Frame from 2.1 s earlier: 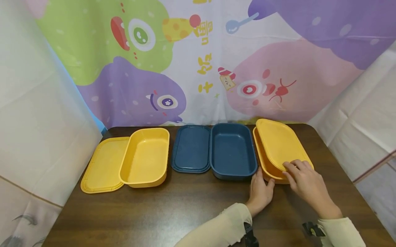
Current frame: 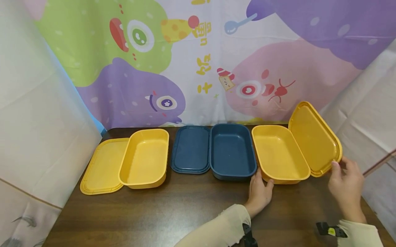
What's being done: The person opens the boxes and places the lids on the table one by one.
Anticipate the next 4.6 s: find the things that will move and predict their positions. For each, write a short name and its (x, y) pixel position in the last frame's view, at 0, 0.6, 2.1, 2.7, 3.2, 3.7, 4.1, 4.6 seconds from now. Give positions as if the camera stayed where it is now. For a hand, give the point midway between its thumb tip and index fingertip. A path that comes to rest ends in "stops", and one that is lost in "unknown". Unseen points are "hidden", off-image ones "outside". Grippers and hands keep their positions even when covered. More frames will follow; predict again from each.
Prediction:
yellow plastic lid: (314, 139) (319, 143) (320, 150) (320, 155) (318, 156) (316, 155) stops
right hand: (328, 158) (333, 161) (330, 170) (328, 177) (325, 179) (323, 180) stops

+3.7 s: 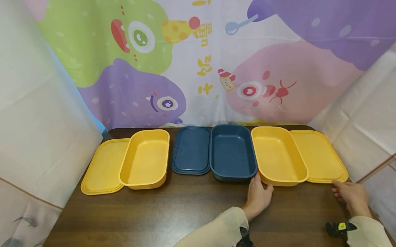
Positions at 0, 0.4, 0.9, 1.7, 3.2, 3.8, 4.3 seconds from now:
left hand: (260, 173) (260, 172) (259, 172) (259, 173) (259, 177) (256, 177) (248, 171)
right hand: (324, 181) (323, 181) (322, 182) (319, 180) (302, 170) (301, 165) (300, 161)

